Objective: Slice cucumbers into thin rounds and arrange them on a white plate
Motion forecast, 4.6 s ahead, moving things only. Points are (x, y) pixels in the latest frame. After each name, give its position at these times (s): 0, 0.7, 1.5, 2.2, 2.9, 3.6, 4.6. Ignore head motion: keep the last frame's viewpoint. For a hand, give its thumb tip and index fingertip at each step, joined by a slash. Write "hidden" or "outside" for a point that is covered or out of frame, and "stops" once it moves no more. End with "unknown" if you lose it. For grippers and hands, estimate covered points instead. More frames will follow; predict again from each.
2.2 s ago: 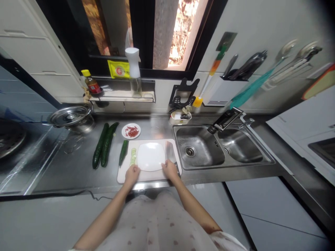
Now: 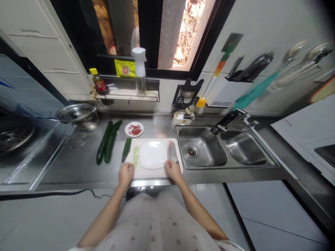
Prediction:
thin cucumber slice: (135, 164) (143, 160) (146, 156) (147, 154) (152, 150) (152, 146) (152, 146)
left hand: (132, 166)/(132, 167) (143, 158)/(139, 157) (145, 152)/(147, 153) (149, 154)/(145, 147) (150, 152)/(150, 147) (150, 148)/(151, 144) (151, 145)/(152, 144)
right hand: (167, 163)/(165, 164) (150, 156)/(149, 154) (149, 154)/(148, 156) (150, 155)/(149, 157) (153, 153)/(153, 155) (155, 148)/(155, 148) (154, 148)/(154, 148)

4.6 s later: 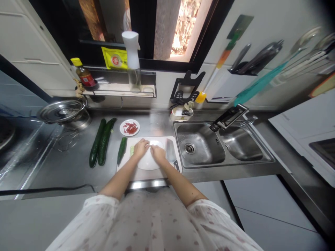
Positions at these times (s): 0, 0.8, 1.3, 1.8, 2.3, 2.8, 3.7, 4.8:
thin cucumber slice: hidden hidden hidden hidden hidden hidden (131, 163) (142, 156)
left hand: (148, 144)/(149, 143) (148, 144)/(149, 142) (148, 144)/(149, 142) (148, 144)/(149, 142) (148, 144)/(149, 142) (141, 148)/(141, 147) (131, 164)/(129, 161) (141, 154)/(138, 150)
right hand: (152, 148)/(151, 147) (152, 148)/(151, 147) (151, 148)/(151, 147) (151, 148)/(151, 146) (151, 148)/(150, 146) (154, 152)/(153, 147) (158, 163)/(156, 161) (147, 152)/(144, 149)

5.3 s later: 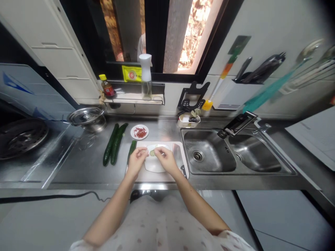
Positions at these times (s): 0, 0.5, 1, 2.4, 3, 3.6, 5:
left hand: (149, 151)/(147, 150) (150, 153)/(151, 150) (153, 155)/(149, 147) (156, 155)/(154, 154) (155, 150)/(155, 150) (155, 149)/(154, 149) (155, 153)/(157, 151)
right hand: (155, 150)/(154, 152) (155, 153)/(153, 154) (154, 156)/(153, 157) (162, 153)/(160, 153) (162, 148)/(160, 148) (162, 148)/(160, 148) (159, 150)/(162, 151)

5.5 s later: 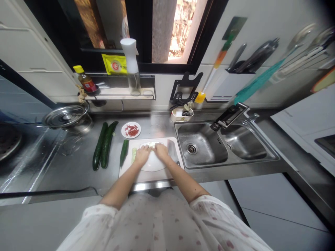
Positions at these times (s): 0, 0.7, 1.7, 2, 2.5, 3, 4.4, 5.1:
thin cucumber slice: hidden hidden hidden hidden hidden hidden (134, 162) (144, 159)
left hand: (149, 151)/(151, 149) (149, 151)/(151, 148) (147, 150)/(151, 147) (147, 153)/(150, 149) (144, 152)/(148, 148) (130, 166)/(132, 161) (133, 163)/(133, 163) (146, 160)/(143, 153)
right hand: (154, 148)/(156, 147) (154, 146)/(154, 145) (157, 150)/(155, 148) (156, 153)/(153, 150) (157, 153)/(155, 151) (158, 166)/(155, 163) (159, 168)/(156, 166) (147, 158)/(146, 158)

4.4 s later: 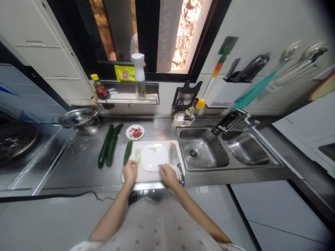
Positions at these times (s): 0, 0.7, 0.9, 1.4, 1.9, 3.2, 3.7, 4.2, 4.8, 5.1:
thin cucumber slice: (137, 162) (147, 157) (149, 155) (154, 150) (154, 147) (162, 154) stops
left hand: (136, 163)/(136, 163) (150, 157)/(146, 151) (149, 154)/(146, 150) (155, 151)/(152, 143) (157, 149)/(154, 140) (160, 154)/(162, 151) stops
right hand: (161, 168)/(157, 166) (150, 155)/(149, 156) (153, 154)/(152, 157) (158, 152)/(154, 153) (158, 150)/(158, 153) (164, 156)/(164, 157) (164, 160)/(164, 160) (164, 159)/(163, 159) stops

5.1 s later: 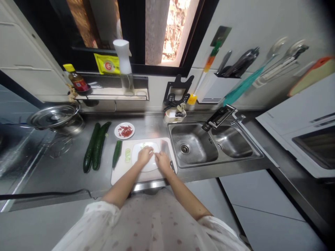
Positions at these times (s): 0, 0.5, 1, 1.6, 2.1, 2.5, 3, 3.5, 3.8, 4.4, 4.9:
thin cucumber slice: hidden hidden hidden hidden hidden (127, 160) (128, 159) (131, 159) (136, 159) (143, 154) (141, 153)
left hand: (152, 152)/(153, 150) (153, 152)/(153, 150) (153, 151)/(153, 150) (148, 152)/(150, 150) (123, 166)/(124, 163) (127, 162)/(124, 160) (125, 161)/(126, 161) (129, 158)/(127, 156) (135, 160)/(132, 153) (137, 155)/(139, 154) (140, 156)/(139, 148)
right hand: (156, 156)/(155, 155) (157, 156)/(155, 155) (157, 156)/(155, 154) (159, 155)/(156, 152) (158, 160)/(156, 155) (152, 164)/(150, 160) (152, 165)/(149, 161) (150, 162)/(147, 158) (140, 157)/(138, 154) (145, 152)/(144, 154) (144, 156)/(144, 157)

